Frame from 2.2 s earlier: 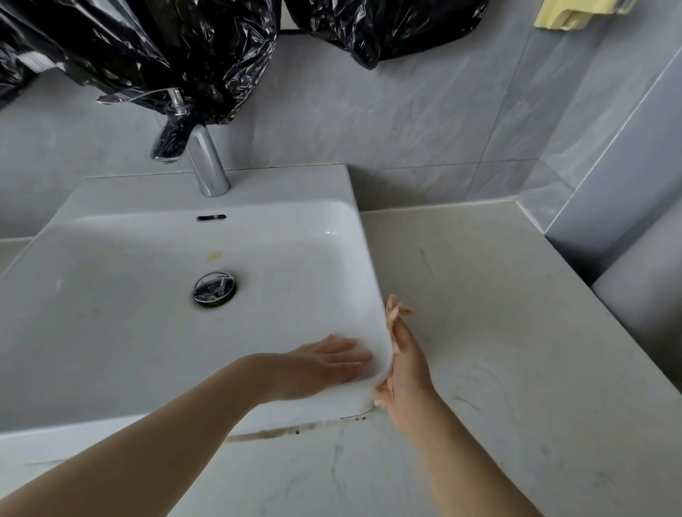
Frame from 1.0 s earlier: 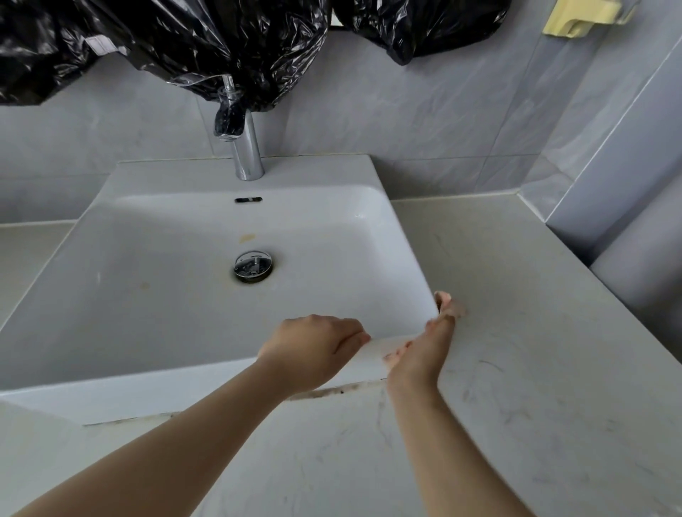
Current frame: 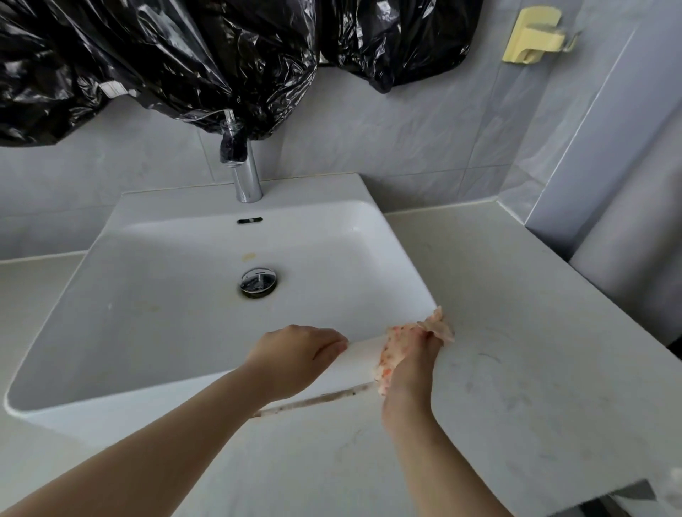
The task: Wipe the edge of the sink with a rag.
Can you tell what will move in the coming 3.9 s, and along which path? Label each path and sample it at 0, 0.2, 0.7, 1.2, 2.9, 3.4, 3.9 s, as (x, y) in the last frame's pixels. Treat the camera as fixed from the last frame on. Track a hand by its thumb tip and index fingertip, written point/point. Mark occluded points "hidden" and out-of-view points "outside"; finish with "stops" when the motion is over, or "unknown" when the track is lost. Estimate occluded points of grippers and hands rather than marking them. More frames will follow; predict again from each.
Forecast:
pink speckled rag: (405, 345) (366, 363) (417, 316) (421, 321) (401, 344) (378, 355) (360, 366)
left hand: (336, 338)/(345, 340) (292, 351)/(306, 344) (289, 353)/(301, 351) (290, 355)/(301, 352) (208, 376)/(203, 391) (164, 375)/(155, 396) (161, 374)/(164, 389)
right hand: (418, 317)/(428, 306) (384, 345)/(390, 329) (415, 316)/(433, 299) (403, 318)/(415, 311) (392, 311)/(420, 337) (367, 332)/(385, 336) (368, 325)/(363, 335)

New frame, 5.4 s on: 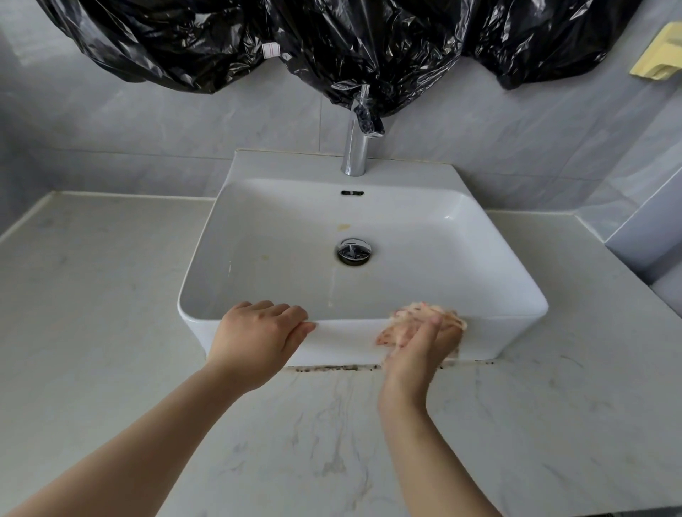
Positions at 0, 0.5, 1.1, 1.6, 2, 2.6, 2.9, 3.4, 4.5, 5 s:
pink speckled rag: (418, 328) (426, 323) (393, 328) (358, 339) (386, 336) (353, 333) (397, 339) (319, 340) (358, 325) (300, 340)
left hand: (310, 311)/(297, 323) (306, 314)/(297, 325) (305, 316)/(297, 326) (267, 319)/(261, 323) (245, 314)/(244, 320) (239, 309)/(244, 316) (239, 307)/(242, 315) (238, 307)/(242, 316) (222, 314)/(228, 320) (216, 311)/(229, 318)
right hand: (433, 313)/(444, 300) (403, 328)/(390, 325) (394, 326)/(381, 324) (324, 344)/(313, 343) (344, 331)/(336, 319) (296, 332)/(311, 328) (373, 332)/(377, 319) (295, 332)/(308, 327) (351, 313)/(367, 303) unknown

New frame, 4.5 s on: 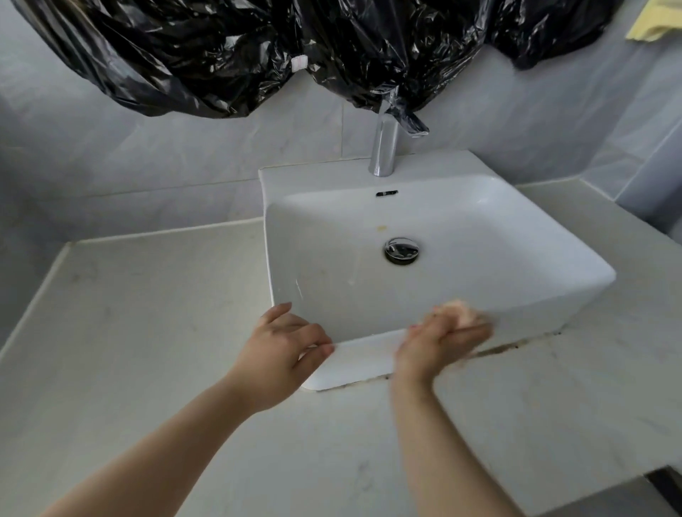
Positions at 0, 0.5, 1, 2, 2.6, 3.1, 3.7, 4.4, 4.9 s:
pink speckled rag: (453, 323) (393, 348) (335, 371) (236, 342) (304, 373) (283, 348) (287, 355) (269, 299) (270, 303)
left hand: (326, 338)/(324, 343) (324, 337)/(327, 341) (283, 341)/(302, 326) (214, 307)/(234, 302) (274, 320)/(314, 332) (272, 290)/(306, 305) (276, 296)/(305, 313) (268, 240)/(291, 249) (272, 266)/(291, 268)

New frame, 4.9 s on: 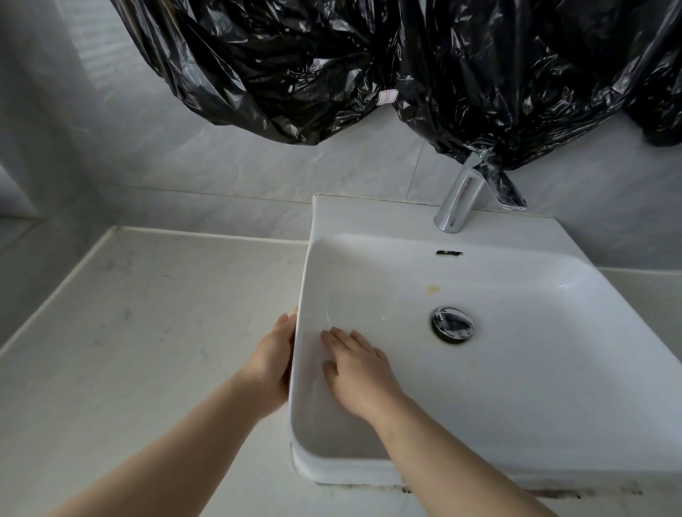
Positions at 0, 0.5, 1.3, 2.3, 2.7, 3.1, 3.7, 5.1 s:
pink speckled rag: (290, 360) (288, 376) (304, 258) hidden hidden hidden (308, 224) (297, 303)
left hand: (302, 318)/(323, 322) (302, 321)/(331, 327) (308, 251)/(317, 262) (317, 210)/(320, 222) (321, 231)/(337, 240) (314, 229)/(331, 241) (314, 219)/(326, 222) (310, 265)/(332, 263)
right hand: (326, 353)/(321, 322) (327, 351)/(322, 320) (336, 306)/(328, 275) (348, 256)/(337, 220) (342, 263)/(338, 229) (338, 267)/(339, 229) (342, 262)/(337, 214) (339, 274)/(339, 226)

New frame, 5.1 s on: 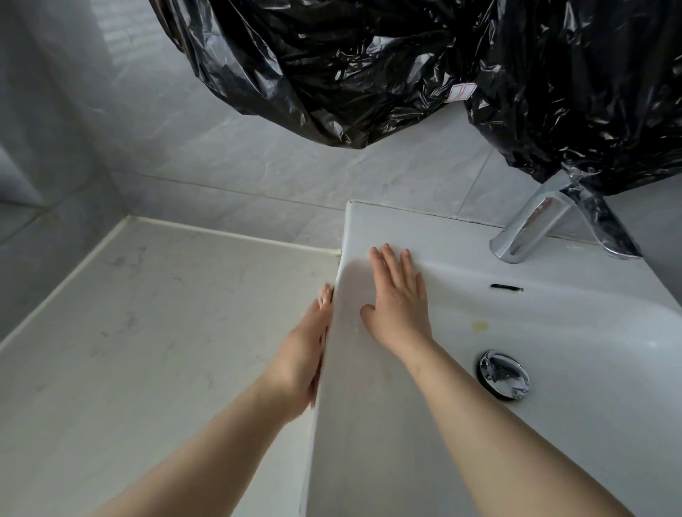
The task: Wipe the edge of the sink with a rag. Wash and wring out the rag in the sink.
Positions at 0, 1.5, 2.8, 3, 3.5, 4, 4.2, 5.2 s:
pink speckled rag: (322, 341) (490, 321) (506, 359) (524, 360) (537, 359) (543, 352) (549, 357) (525, 364)
left hand: (341, 296)/(367, 294) (529, 265)/(512, 279) (513, 324)/(519, 333) (527, 306)/(525, 328) (525, 306)/(533, 328) (525, 340)/(502, 341) (545, 322)/(541, 325) (511, 305)/(526, 313)
right hand: (372, 300)/(376, 243) (644, 246)/(623, 237) (541, 318)/(519, 321) (528, 313)/(530, 327) (564, 307)/(563, 340) (581, 297)/(587, 312) (585, 297)/(564, 322) (544, 312)/(535, 323)

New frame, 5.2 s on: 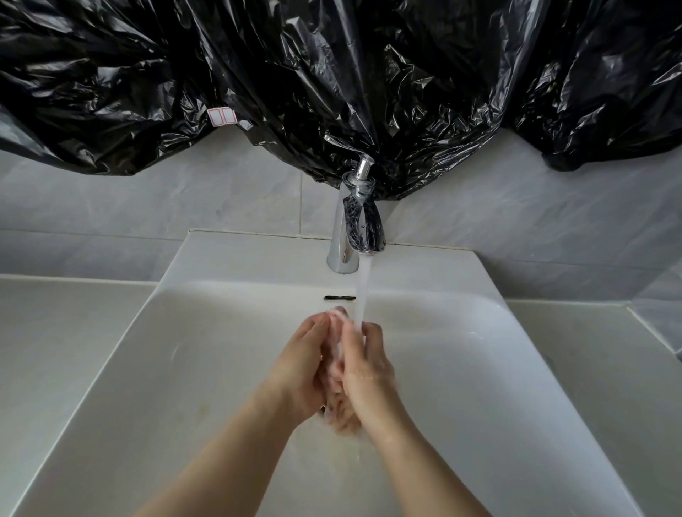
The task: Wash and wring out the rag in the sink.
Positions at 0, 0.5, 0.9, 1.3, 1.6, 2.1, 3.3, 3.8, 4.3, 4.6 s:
pink speckled rag: (337, 373) (356, 405) (357, 370) (328, 359) (342, 368) (361, 374) (335, 377) (337, 385) (207, 394) (253, 405)
left hand: (327, 314)/(345, 321) (351, 331)/(367, 354) (367, 325)/(376, 328) (326, 312)/(343, 332) (354, 330)/(365, 342) (366, 342)/(359, 351) (329, 329)/(339, 345) (338, 321)/(361, 335) (188, 373)/(198, 377) (241, 370)/(239, 406)
right hand: (343, 317)/(341, 330) (352, 318)/(340, 343) (365, 308)/(356, 336) (320, 336)/(316, 327) (345, 321)/(332, 329) (364, 327)/(353, 348) (338, 329)/(338, 328) (342, 320)/(331, 322) (201, 365)/(204, 369) (254, 353)/(256, 376)

